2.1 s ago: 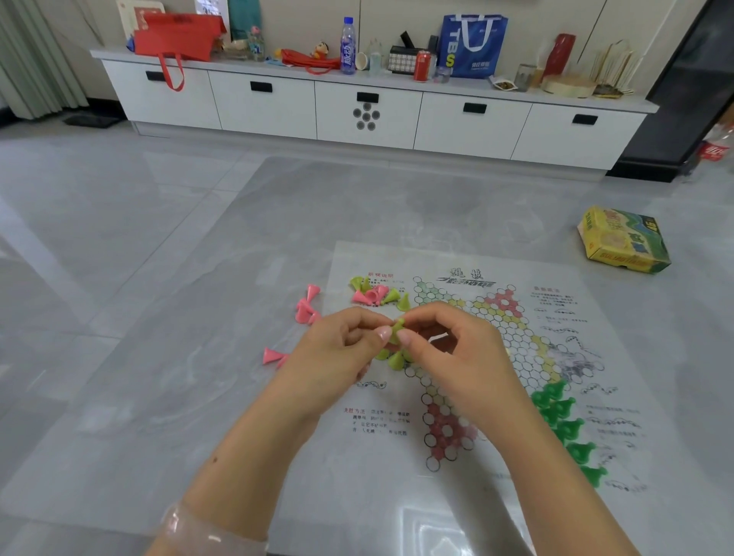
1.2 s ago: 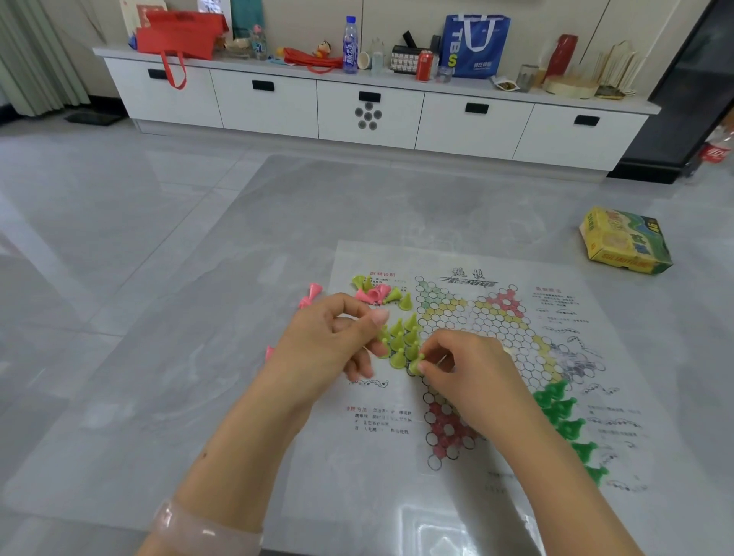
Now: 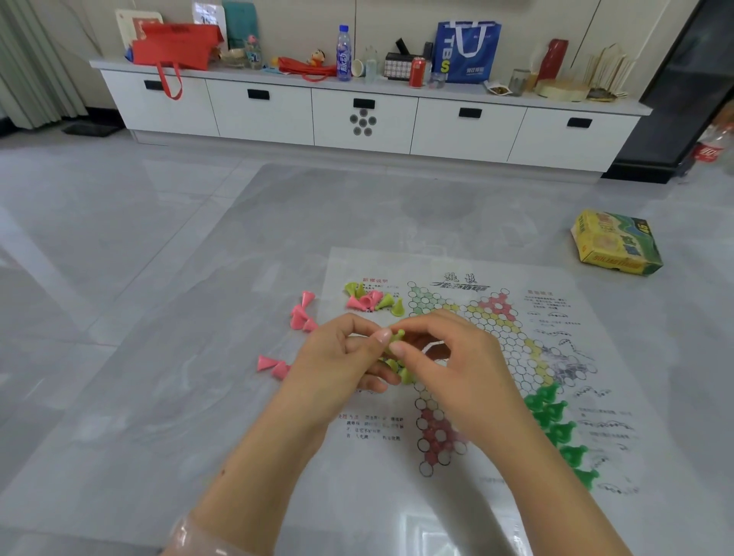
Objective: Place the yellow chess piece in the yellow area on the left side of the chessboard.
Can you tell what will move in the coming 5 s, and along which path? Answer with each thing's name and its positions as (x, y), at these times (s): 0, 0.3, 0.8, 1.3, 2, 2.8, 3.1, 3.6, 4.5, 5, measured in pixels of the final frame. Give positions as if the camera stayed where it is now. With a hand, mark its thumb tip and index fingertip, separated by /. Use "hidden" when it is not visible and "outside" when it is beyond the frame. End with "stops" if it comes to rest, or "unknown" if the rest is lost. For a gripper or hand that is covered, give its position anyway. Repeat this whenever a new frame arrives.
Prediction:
yellow-green cone chess piece: (396, 337) (405, 332) (450, 311) (468, 304) (440, 313) (411, 325) (414, 326) (414, 326) (414, 326) hidden
yellow-green cone chess piece: (351, 289) (351, 289) (351, 289) (357, 289) (334, 292) (331, 303) (330, 301) (382, 320) (431, 324) (417, 333)
yellow-green cone chess piece: (359, 291) (359, 291) hidden hidden (322, 314) (313, 331) (301, 320) (318, 321) (348, 322) (342, 311)
left hand: (390, 331)/(391, 341) (397, 329)/(395, 333) (351, 267)/(366, 257) (349, 288)/(355, 278) (325, 292)/(341, 286) (331, 295)/(336, 293) (337, 308)/(347, 295) (386, 326)/(380, 322) (361, 328)/(372, 315) (348, 318)/(371, 307)
right hand: (387, 345)/(382, 332) (396, 342)/(392, 336) (447, 309)/(444, 301) (460, 304)/(458, 295) (446, 306)/(441, 301) (418, 316)/(416, 315) (423, 312)/(422, 296) (385, 321)/(374, 317) (435, 321)/(430, 319) (419, 331)/(420, 327)

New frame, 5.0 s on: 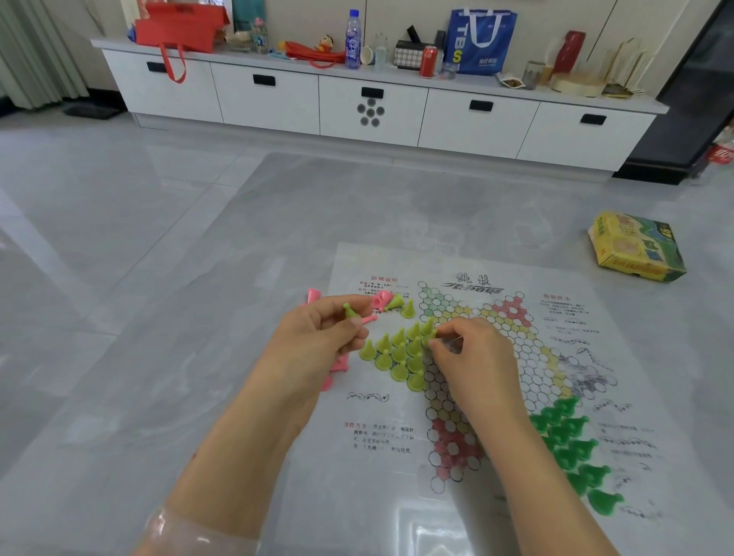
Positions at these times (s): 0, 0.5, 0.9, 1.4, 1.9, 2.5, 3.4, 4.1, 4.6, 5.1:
yellow-green cone chess piece: (351, 313) (361, 312) (390, 321) (405, 328) (463, 300) (499, 284) (494, 285) (495, 295) (441, 351) (428, 358)
yellow-green cone chess piece: (408, 310) (408, 310) (408, 310) (408, 310) (408, 310) (408, 310) (408, 310) (406, 274) (334, 324) (330, 329)
yellow-green cone chess piece: (396, 303) (396, 303) (396, 303) (396, 303) (396, 303) (402, 303) hidden (386, 265) (346, 291) (301, 320)
left hand: (358, 321)/(384, 311) (357, 322)/(381, 300) (388, 322)/(386, 322) (398, 333)/(391, 330) (382, 313)/(396, 313) (400, 299)/(410, 295) (412, 292)/(414, 288) (401, 242)/(390, 266) (326, 292)/(347, 328) (333, 282)/(329, 323)
right hand: (430, 335)/(431, 331) (430, 334)/(431, 324) (417, 315)/(405, 307) (400, 331)/(400, 321) (461, 296)/(459, 292) (498, 283)/(498, 280) (494, 284)/(489, 281) (494, 293)/(491, 288) (449, 344)/(444, 341) (430, 345)/(431, 344)

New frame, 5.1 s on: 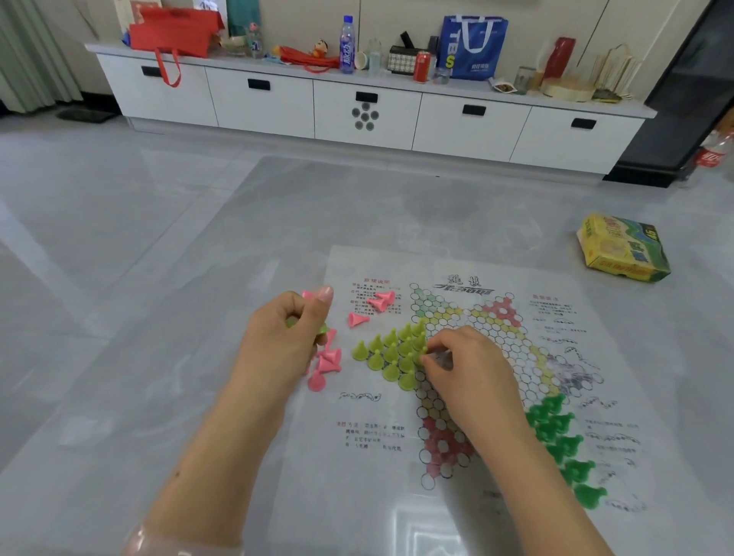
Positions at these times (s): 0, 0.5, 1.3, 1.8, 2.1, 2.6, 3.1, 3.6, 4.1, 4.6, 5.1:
yellow-green cone chess piece: (321, 330) (339, 329) (375, 334) (340, 384) (339, 383) (330, 348) (382, 354) (453, 335) (426, 371) (421, 375) (420, 376)
yellow-green cone chess piece: (292, 321) (311, 330) hidden hidden hidden hidden hidden (362, 337) stops
left hand: (324, 284)/(320, 324) (356, 318)/(326, 329) (389, 337)/(370, 346) (324, 311)/(334, 326) (350, 382)/(355, 360) (363, 333)/(358, 353) (376, 334)/(372, 363) (361, 338)/(377, 323) (362, 312)/(361, 331) (355, 306)/(365, 335) (361, 309)/(365, 337)
right hand: (420, 346)/(421, 344) (420, 347)/(423, 341) (413, 335)/(403, 325) (421, 328)/(407, 325) (417, 325)/(404, 327) (418, 325)/(405, 328) (382, 361)/(368, 342) (452, 330)/(450, 325) (428, 361)/(427, 362) (419, 364)/(422, 361) (417, 363)/(421, 357)

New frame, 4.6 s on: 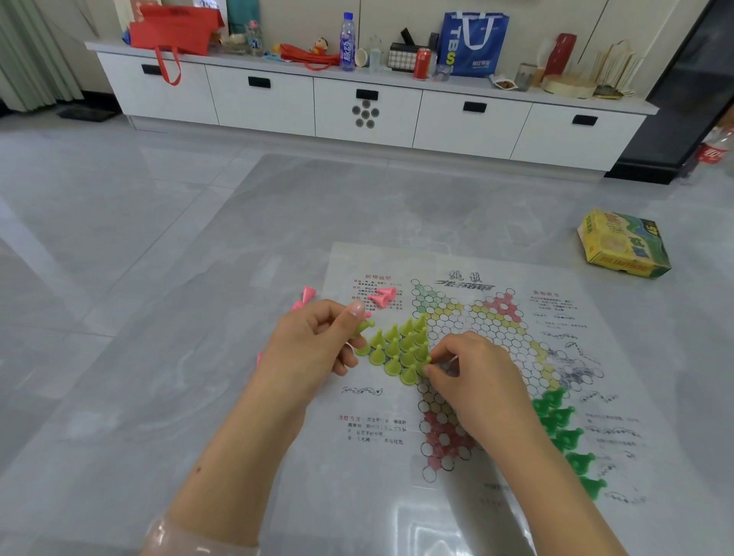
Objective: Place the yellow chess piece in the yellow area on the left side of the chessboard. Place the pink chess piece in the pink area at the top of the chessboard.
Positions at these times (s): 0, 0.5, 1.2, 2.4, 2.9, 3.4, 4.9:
yellow-green cone chess piece: (365, 327) (364, 326) (403, 345) (427, 384) stops
left hand: (358, 301)/(368, 329) (363, 304)/(367, 332) (406, 320)/(396, 341) (302, 312)/(291, 323) (283, 305)/(282, 319) (280, 290)/(290, 304) (262, 335)/(245, 352)
right hand: (421, 359)/(424, 356) (419, 358)/(423, 352) (397, 353)/(390, 343) (425, 370)/(421, 366) (418, 376)/(418, 368) (459, 342)/(449, 352) (324, 337)/(311, 329)

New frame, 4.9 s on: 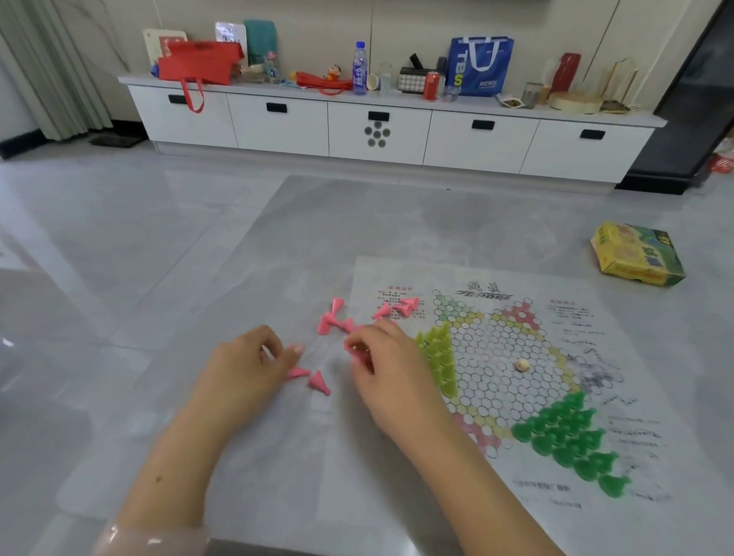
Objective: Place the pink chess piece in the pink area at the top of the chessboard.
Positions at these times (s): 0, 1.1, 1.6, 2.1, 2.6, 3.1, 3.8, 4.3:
pink cone chess piece: (358, 353) (598, 293) (533, 295) stops
pink cone chess piece: hidden (487, 302) (448, 293) (445, 296) (484, 309) (518, 325) (546, 308) (534, 309)
pink cone chess piece: hidden hidden (434, 332) (430, 335) hidden hidden (471, 340) (458, 343)
left hand: (299, 341)/(284, 357) (488, 295)/(503, 307) (449, 279)/(449, 303) (445, 278)/(453, 303) (483, 301)/(487, 308) (515, 309)/(530, 328) (483, 326)/(496, 306) (475, 304)/(493, 293)
right hand: (357, 343)/(344, 335) (589, 292)/(588, 283) (532, 291)/(529, 287) (530, 296)/(528, 293) (578, 302)/(558, 292) (524, 327)/(514, 309) (548, 302)/(545, 301) (537, 300)/(537, 300)

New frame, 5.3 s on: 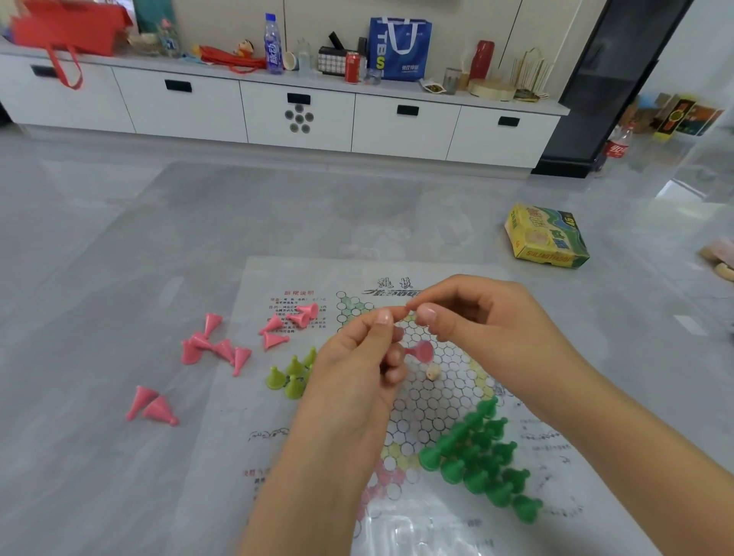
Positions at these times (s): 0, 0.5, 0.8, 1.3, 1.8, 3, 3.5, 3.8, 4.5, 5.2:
pink cone chess piece: (420, 352) (461, 363) (461, 363) (415, 355) (459, 264) (433, 297) stops
pink cone chess piece: hidden (358, 346) (363, 349) (361, 347) hidden (348, 325) (267, 337) (229, 341) (178, 351) (173, 351)
left hand: (389, 311)/(413, 309) (355, 308)/(379, 304) (360, 311)/(384, 308) (358, 309)/(382, 305) (364, 351)/(369, 309) (367, 326)/(379, 302) (270, 305)/(282, 279) (233, 304)/(247, 288) (176, 329)/(179, 302) (171, 337)/(166, 306)
right hand: (412, 310)/(401, 306) (463, 341)/(453, 345) (451, 354)/(439, 334) (418, 359)/(400, 354) (456, 269)/(455, 257) (426, 289)/(420, 272) (292, 317)/(286, 294) (297, 310)/(284, 314) (299, 275)/(277, 295) (255, 343)/(260, 333)

